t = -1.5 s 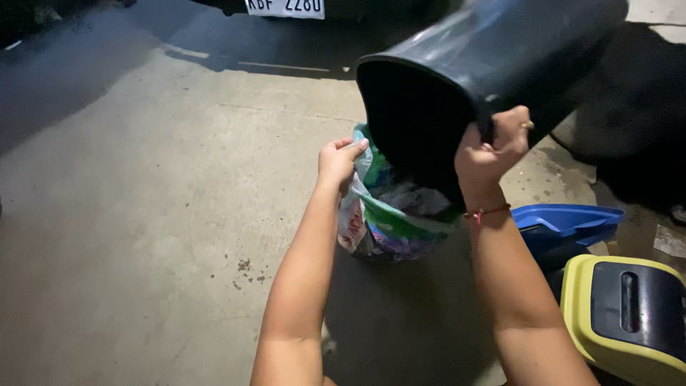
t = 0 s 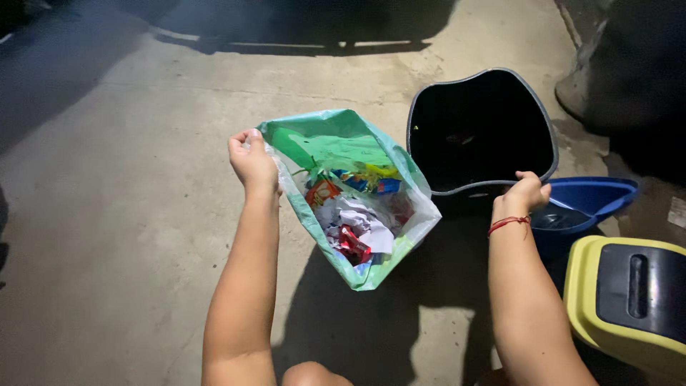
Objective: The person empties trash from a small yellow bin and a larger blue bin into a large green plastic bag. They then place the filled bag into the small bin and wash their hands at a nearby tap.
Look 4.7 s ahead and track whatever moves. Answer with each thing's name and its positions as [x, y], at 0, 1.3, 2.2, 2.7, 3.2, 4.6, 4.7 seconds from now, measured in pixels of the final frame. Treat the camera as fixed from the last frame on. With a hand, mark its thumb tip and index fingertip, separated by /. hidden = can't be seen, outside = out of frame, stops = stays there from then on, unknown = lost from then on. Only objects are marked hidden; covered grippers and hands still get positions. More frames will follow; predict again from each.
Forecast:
black plastic trash bin: [481, 134] [483, 235] stops
green plastic bag: [348, 198] [321, 288] [342, 338] [343, 171] [450, 81] [491, 132] [497, 127]
left hand: [254, 130]/[255, 133] [220, 255]/[194, 251] [254, 275]/[245, 284] [288, 88]/[279, 97] [422, 7]/[412, 11] [482, 84]/[490, 87] [493, 76]/[496, 84]
right hand: [521, 175]/[543, 176] [409, 255]/[420, 266] [429, 324]/[431, 342] [421, 204]/[420, 219] [500, 147]/[489, 155] [510, 185]/[509, 193] [504, 184]/[494, 189]

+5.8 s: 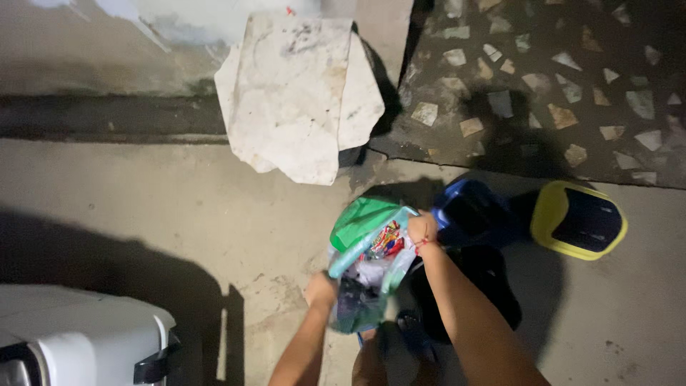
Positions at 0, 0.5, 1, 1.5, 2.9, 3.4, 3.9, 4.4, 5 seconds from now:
black plastic trash bin: [477, 289] [477, 289] [477, 289] [477, 289] [490, 269] [517, 298] [504, 273] [542, 221] [538, 216]
green plastic bag: [370, 257] [400, 218] [402, 203] [389, 213] [429, 216] stops
yellow wrapper: hidden hidden hidden hidden [477, 207] [461, 194] [462, 194] [416, 190] hidden
left hand: [333, 266]/[327, 265] [424, 167]/[423, 169] [404, 181]/[404, 149] [372, 236]/[332, 234] [464, 246]/[463, 246] [466, 202]/[460, 201] [469, 205]/[464, 205] [394, 194]/[393, 189] [489, 198]/[486, 193]
right hand: [409, 206]/[413, 210] [398, 261]/[395, 262] [392, 245]/[382, 246] [437, 268]/[449, 279] [564, 303]/[562, 285] [618, 329]/[600, 301] [595, 299]/[592, 288] [613, 266]/[615, 249] [596, 271]/[598, 252]

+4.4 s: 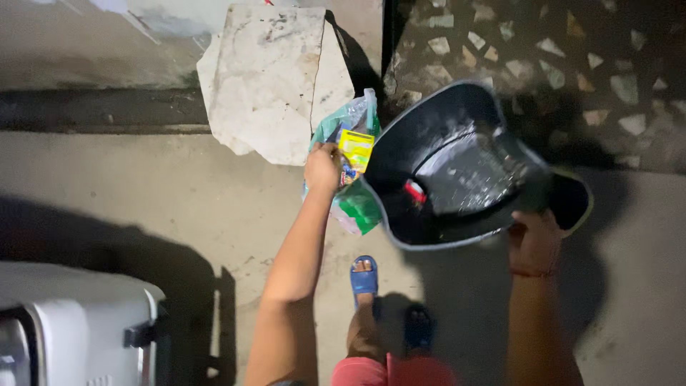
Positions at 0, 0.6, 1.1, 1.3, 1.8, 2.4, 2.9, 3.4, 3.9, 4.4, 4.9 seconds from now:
black plastic trash bin: [456, 169] [444, 158] [435, 159] [435, 156] [475, 129] [584, 67] [571, 55] [553, 44] [536, 62] [531, 24] [531, 24]
yellow wrapper: [356, 149] hidden hidden hidden [356, 176] hidden hidden hidden hidden hidden hidden
red wrapper: [415, 191] [415, 191] [407, 186] [404, 184] [351, 159] [351, 159] hidden hidden hidden hidden hidden
left hand: [336, 153]/[336, 150] [428, 161]/[426, 156] [391, 183]/[395, 171] [400, 178]/[398, 166] [345, 160]/[335, 156] [442, 158]/[428, 148] [468, 147]/[453, 140] [501, 65]/[498, 74] [490, 68]/[480, 86] outside outside
right hand: [522, 213]/[526, 198] [499, 212]/[503, 196] [492, 205]/[494, 191] [494, 205]/[498, 189] [527, 179]/[534, 176] [614, 139]/[616, 145] [598, 106]/[600, 115] [575, 81]/[572, 88] [559, 80]/[549, 90] [667, 1]/[633, 4] outside

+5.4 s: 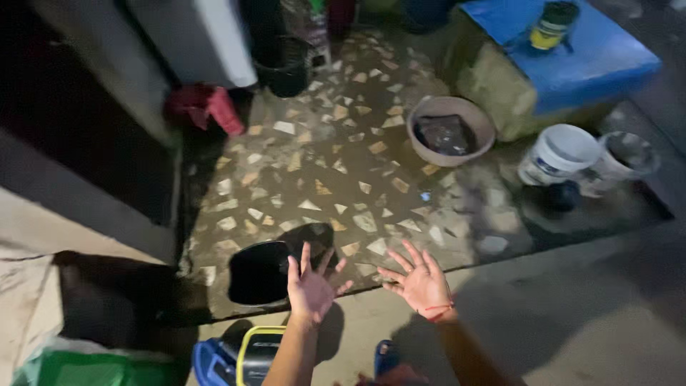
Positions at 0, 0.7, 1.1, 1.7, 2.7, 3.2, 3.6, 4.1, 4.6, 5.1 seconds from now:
black water dipper: [561, 196] [561, 196] [561, 196] [561, 196] [594, 231] [609, 216] [633, 155] [535, 90] [490, 78] [458, 51]
left hand: [290, 259]/[310, 241] [405, 151]/[417, 156] [492, 130]/[495, 144] [599, 127]/[597, 143] [602, 158]/[602, 164] [615, 152]/[615, 160] [624, 138]/[611, 142] [540, 96]/[522, 105] [497, 80]/[483, 88] [462, 55]/[443, 59]
right hand: [428, 251]/[404, 239] [495, 194]/[472, 184] [577, 201]/[555, 195] [635, 201]/[621, 203] [582, 225]/[586, 224] [608, 226]/[610, 222] [648, 173]/[650, 168] [573, 95]/[571, 94] [501, 80]/[486, 95] [467, 49]/[460, 60]

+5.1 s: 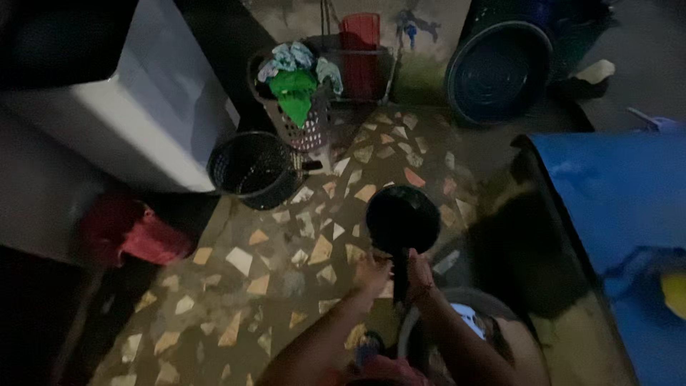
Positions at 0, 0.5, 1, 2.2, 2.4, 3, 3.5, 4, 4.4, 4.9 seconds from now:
black water dipper: [403, 222] [422, 142] [424, 113] [401, 77] [402, 76] [402, 77] [403, 76] [401, 77] [399, 74] [401, 86]
blue tap handle: [411, 30] [411, 30] [411, 30] [395, 51] [397, 49] [398, 49] [400, 46] [399, 48] [396, 59] [396, 59]
left hand: [387, 265]/[366, 250] [378, 147]/[371, 142] [398, 84]/[396, 81] [402, 58]/[397, 54] [405, 55]/[398, 51] [406, 47]/[399, 47] [408, 42]/[401, 46] [397, 48]/[394, 47] [396, 81]/[396, 81] [384, 89]/[380, 89]
right hand: [405, 244]/[396, 253] [421, 148]/[416, 164] [420, 118]/[418, 130] [400, 85]/[396, 92] [399, 83]/[397, 89] [396, 83]/[398, 90] [395, 82]/[396, 90] [395, 85]/[396, 94] [396, 86]/[396, 91] [403, 93]/[403, 98]

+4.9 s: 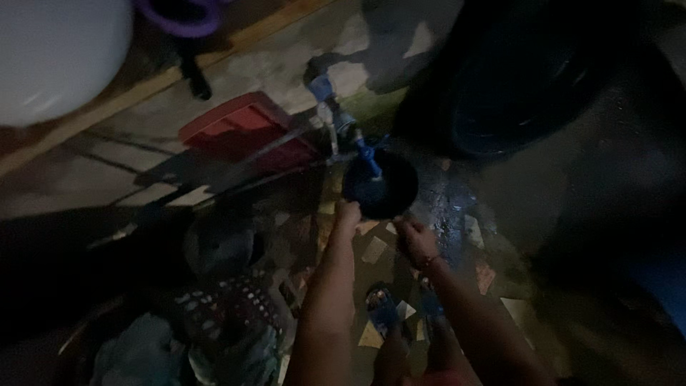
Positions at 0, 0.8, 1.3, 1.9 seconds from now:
black water dipper: [381, 186] [369, 186] [368, 176] [375, 180]
blue tap handle: [369, 150] [369, 150] [369, 150] [349, 146]
left hand: [355, 203]/[345, 197] [347, 199]/[345, 200] [344, 198]/[342, 197] [361, 142]/[348, 132]
right hand: [402, 220]/[402, 223] [374, 198]/[374, 193] [385, 198]/[390, 208] [384, 202]/[391, 217]

